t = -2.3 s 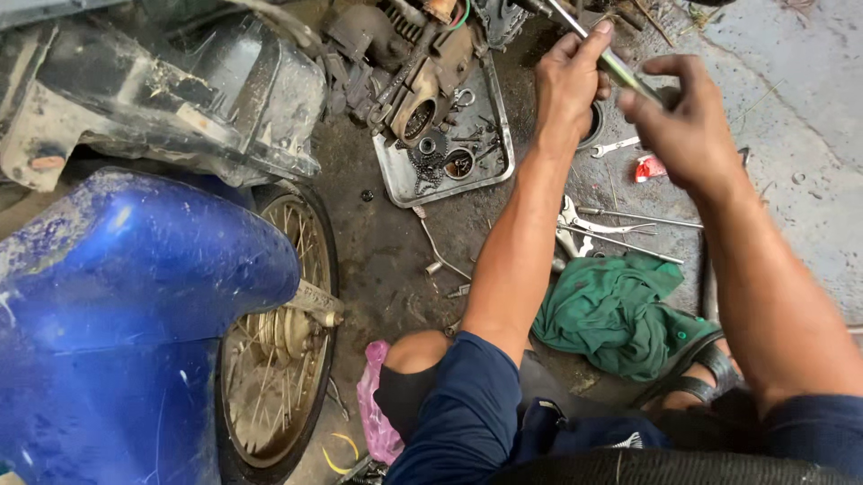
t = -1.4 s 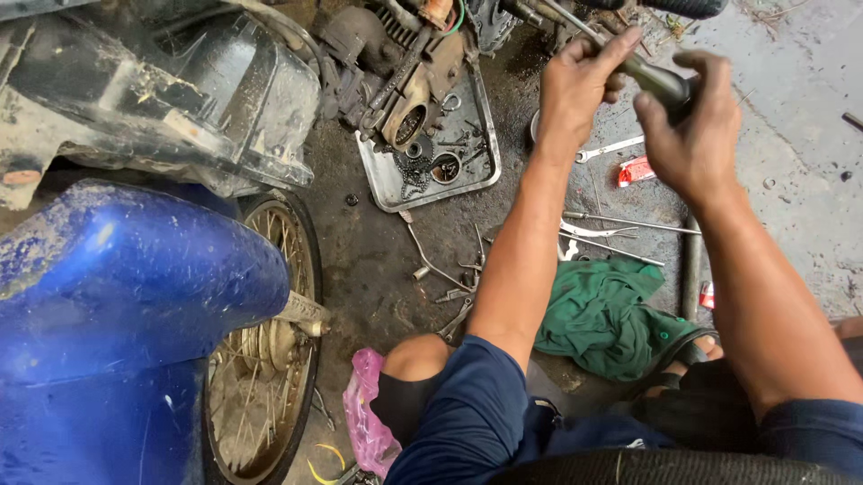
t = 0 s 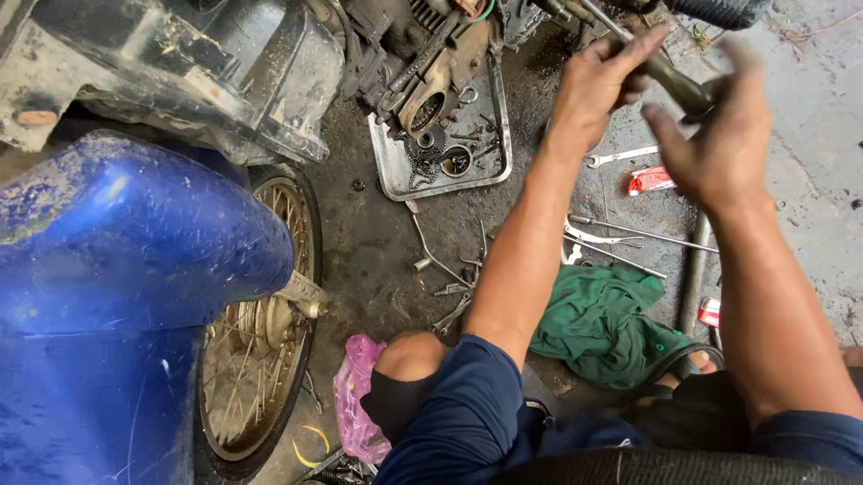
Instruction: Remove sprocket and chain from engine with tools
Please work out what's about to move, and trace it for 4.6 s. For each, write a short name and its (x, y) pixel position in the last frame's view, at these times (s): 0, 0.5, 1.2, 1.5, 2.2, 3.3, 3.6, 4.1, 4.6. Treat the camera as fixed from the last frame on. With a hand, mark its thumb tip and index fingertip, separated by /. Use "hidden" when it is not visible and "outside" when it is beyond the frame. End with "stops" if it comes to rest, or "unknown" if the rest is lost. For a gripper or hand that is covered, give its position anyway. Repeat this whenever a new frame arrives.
green-handled screwdriver: (645, 55) (644, 54) (625, 46) (616, 33) (631, 190) (675, 220) stops
steel impact driver: hidden hidden hidden hidden (512, 251) (506, 275) (564, 151) (566, 38) (567, 32)
left hand: (654, 45)/(652, 45) (650, 37)/(644, 50) (637, 33)/(647, 42) (620, 27)/(645, 54) (516, 207)/(483, 193) (498, 291)/(494, 269) (543, 212)/(551, 166) (537, 243)/(537, 220) (517, 244)/(518, 221)
right hand: (671, 91)/(710, 52) (676, 81)/(679, 76) (637, 95)/(668, 67) (626, 72)/(654, 112) (644, 207)/(677, 212) (518, 311)/(519, 275) (562, 184)/(571, 179) (566, 60)/(575, 41) (565, 63)/(567, 62)

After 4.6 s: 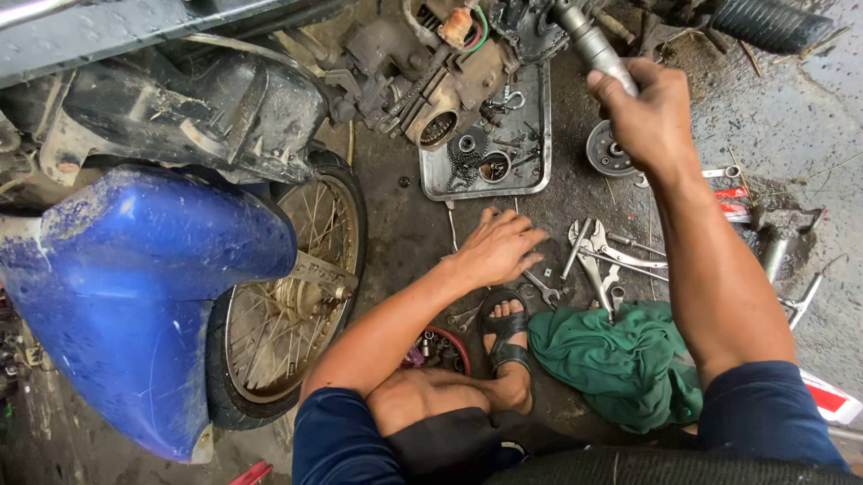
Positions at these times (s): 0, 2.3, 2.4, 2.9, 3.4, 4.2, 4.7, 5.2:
steel impact driver: (596, 48) (621, 61) (627, 52) (623, 52) (614, 58) (610, 52) (605, 51) (603, 109)
heavy metal-handled hammer: (775, 252) hidden (745, 236) (698, 199) (655, 167) (663, 204) (663, 197) (703, 269)
left hand: (537, 261)/(543, 237) (630, 53)/(664, 45) (642, 46)/(673, 35) (650, 59)/(668, 53) (637, 65)/(658, 57) (627, 70)/(658, 52) (643, 70)/(660, 59) (651, 130)/(642, 123)

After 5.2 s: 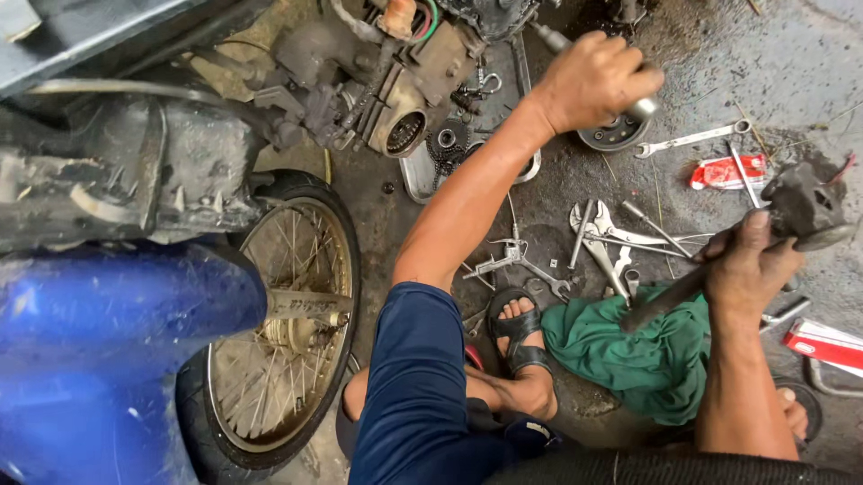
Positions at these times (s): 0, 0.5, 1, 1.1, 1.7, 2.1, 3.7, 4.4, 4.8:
steel impact driver: (600, 74) (596, 54) (604, 53) (608, 53) (607, 44) (594, 39) (600, 41) (606, 52) (563, 215)
heavy metal-handled hammer: (748, 245) (731, 240) (697, 226) (714, 214) (648, 175) (674, 153) (654, 165) (715, 173) outside
left hand: (659, 90)/(647, 84) (648, 51)/(652, 55) (621, 89)/(647, 60) (622, 95)/(644, 62) (625, 84)/(643, 53) (612, 82)/(625, 64) (640, 55)/(648, 49) (630, 58)/(650, 54) (589, 235)/(584, 242)
right hand: (762, 213)/(740, 238) (734, 206)/(710, 242) (717, 195)/(684, 220) (752, 197)/(702, 202) (614, 169)/(626, 172) (716, 140)/(666, 160) (698, 154)/(652, 163) (716, 124)/(774, 111) (860, 230)/outside

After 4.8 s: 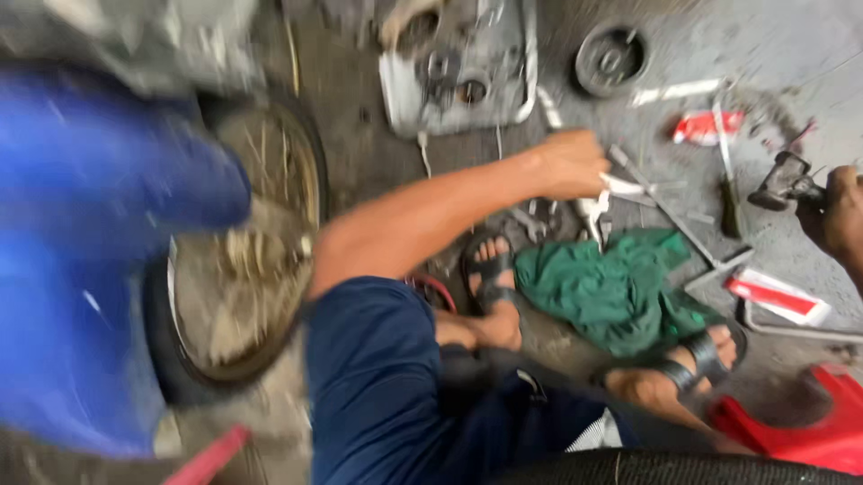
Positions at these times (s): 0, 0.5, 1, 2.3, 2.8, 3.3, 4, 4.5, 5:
steel impact driver: (566, 148) (413, 205) (410, 216) stops
heavy metal-handled hammer: (809, 191) (764, 246) (756, 241) stops
dark toothed sprocket: (438, 67) (438, 67) (438, 67) (438, 67) hidden hidden (516, 88) (488, 185) (493, 88)
dark metal chain: hidden hidden hidden hidden hidden hidden (461, 143) (428, 211) (405, 260)
dark metal chain: hidden (443, 95) (443, 95) (461, 166) (481, 182) stops
left hand: (580, 177)/(576, 183) (430, 208)/(435, 187) (432, 102)/(423, 104) (393, 206)/(378, 189) (393, 285)/(389, 273) (400, 270)/(396, 256) (448, 163)/(441, 156) (440, 205)/(431, 200) (402, 273)/(395, 269)
right hand: (801, 198)/(830, 190) (720, 185)/(711, 161) (598, 224)/(610, 210) (489, 138)/(494, 136) (441, 86)/(441, 66) (444, 86)/(450, 91) (497, 101)/(535, 47) (477, 202)/(494, 169) (486, 105)/(491, 99)

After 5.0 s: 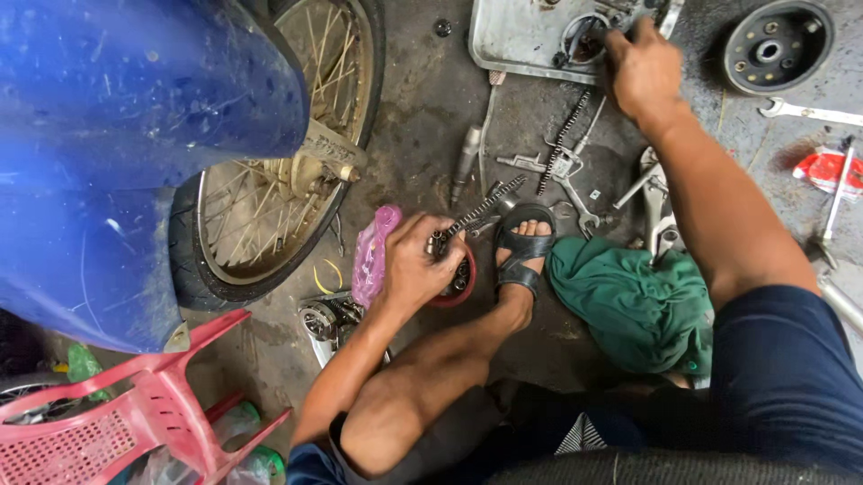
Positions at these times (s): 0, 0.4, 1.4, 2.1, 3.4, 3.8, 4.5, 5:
dark toothed sprocket: (623, 34) hidden hidden hidden hidden hidden hidden (772, 119)
dark metal chain: (465, 220) (442, 227) (446, 213) (575, 140) (713, 109) (686, 114) (739, 104) (747, 71)
left hand: (458, 233)/(451, 227) (439, 236)/(433, 231) (444, 223)/(437, 218) (585, 161)/(581, 151) (705, 144)/(718, 104) (685, 137)/(716, 127) (745, 149)/(751, 91) (738, 90)/(721, 48)

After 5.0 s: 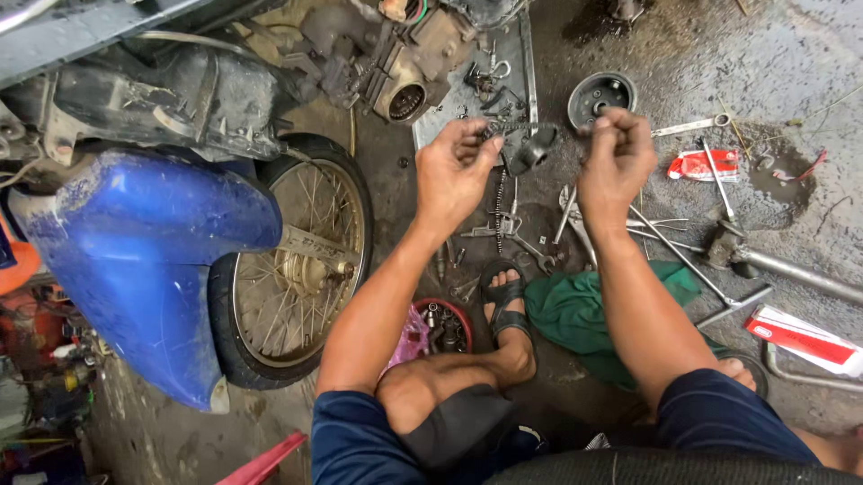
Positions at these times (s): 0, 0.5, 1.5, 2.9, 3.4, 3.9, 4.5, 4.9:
dark toothed sprocket: (530, 148) (559, 79) outside hidden hidden hidden hidden hidden
dark metal chain: (499, 131) (483, 65) outside hidden hidden hidden hidden hidden
small round metal cup of bolts: (488, 134) (488, 134) (488, 134) (488, 134) (488, 134) (497, 136) (499, 136) (462, 147)
green rag: (593, 321) (593, 321) (593, 321) (593, 321) (593, 321) (600, 307) stops
left hand: (496, 141)/(482, 125) (492, 72)/(477, 59) outside unknown
right hand: (596, 117)/(594, 115) (536, 86)/(560, 65) (508, 1)/outside unknown

